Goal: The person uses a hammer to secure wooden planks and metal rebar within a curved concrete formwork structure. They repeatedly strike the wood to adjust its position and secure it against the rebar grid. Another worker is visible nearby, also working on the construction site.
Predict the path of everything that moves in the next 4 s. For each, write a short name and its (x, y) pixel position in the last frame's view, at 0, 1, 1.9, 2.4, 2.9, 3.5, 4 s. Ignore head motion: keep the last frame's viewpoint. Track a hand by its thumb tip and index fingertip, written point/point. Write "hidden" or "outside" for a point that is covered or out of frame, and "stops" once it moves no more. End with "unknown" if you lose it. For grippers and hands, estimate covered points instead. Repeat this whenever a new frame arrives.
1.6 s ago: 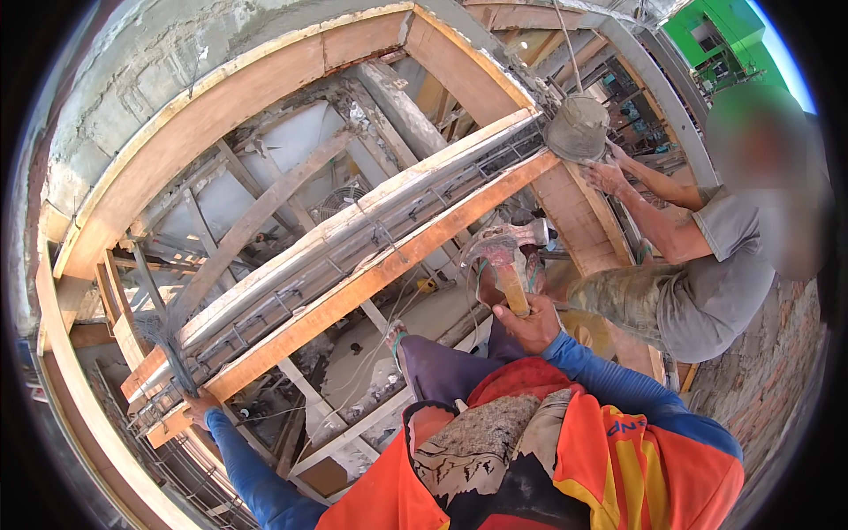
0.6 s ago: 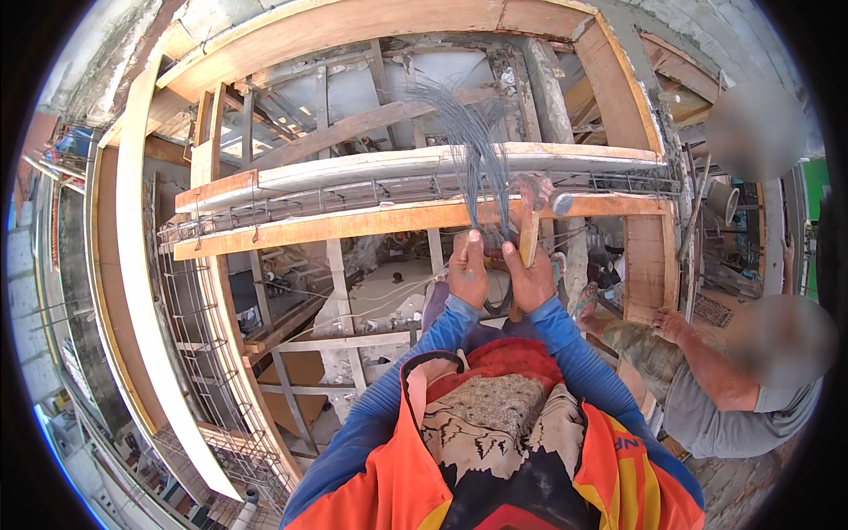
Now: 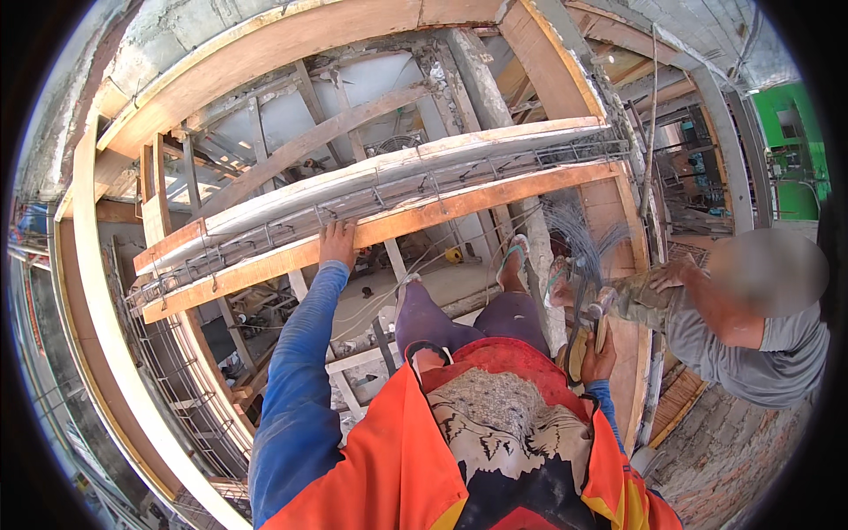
claw hammer with wooden handle: (595, 331) (561, 373) (507, 326) (528, 387) (521, 354) (527, 378) (525, 395)
bundle of grey tie wire: (584, 265) (568, 325) hidden hidden hidden hidden hidden
left hand: (356, 249)/(354, 215) (346, 251)/(343, 218) (333, 252)/(324, 215) (330, 252)/(316, 222) (329, 257)/(316, 220) (331, 252)/(317, 215) (338, 250)/(324, 215)
right hand: (590, 332)/(601, 318) (569, 383)/(583, 366) (513, 344)/(515, 327) (536, 410)/(537, 407) (524, 379)/(528, 373) (525, 400)/(530, 395) (526, 418)/(528, 416)

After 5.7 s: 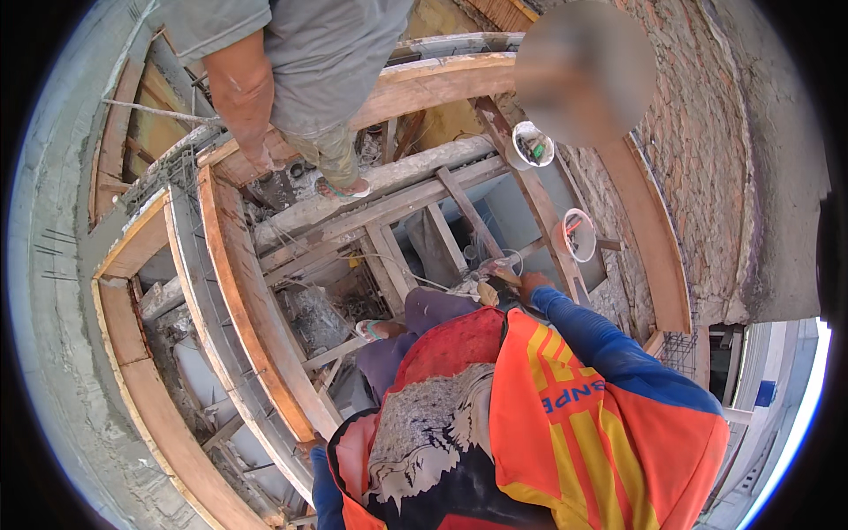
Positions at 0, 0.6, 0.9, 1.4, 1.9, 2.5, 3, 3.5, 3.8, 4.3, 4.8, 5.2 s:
claw hammer with wooden handle: (505, 276) (552, 340) (538, 351) (532, 362) (516, 372) (487, 391) (463, 429) (465, 422) (519, 375) (595, 261) (589, 257) (574, 234)
bundle of grey tie wire: (488, 269) (539, 334) (525, 342) (522, 350) (510, 355) (479, 381) (463, 402) (465, 398) (518, 356) (593, 244) (582, 240) (592, 226)
white bucket of nails and tools: (531, 146) (531, 146) (531, 146) (531, 146) (531, 146) (531, 146) (531, 146) (532, 149) (543, 173) (549, 187) stops
left hand: (316, 428)/(292, 433) (291, 385)/(278, 379) (277, 340)/(268, 339) (298, 308)/(294, 309) (309, 296)/(308, 296) (422, 215)/(419, 216) (489, 161)/(485, 163) (507, 153)/(504, 156) (522, 181)/(516, 180) (534, 207)/(529, 209) (535, 204)/(523, 205) (450, 244)/(443, 247)
right hand: (518, 290)/(523, 281) (541, 350)/(549, 358) (526, 364)/(535, 368) (520, 373)/(528, 376) (502, 382)/(506, 388) (468, 409)/(473, 411) (459, 427)/(458, 435) (463, 421)/(463, 432) (513, 374)/(510, 382) (586, 256)/(581, 259) (580, 252)/(583, 262) (569, 231)/(567, 239)

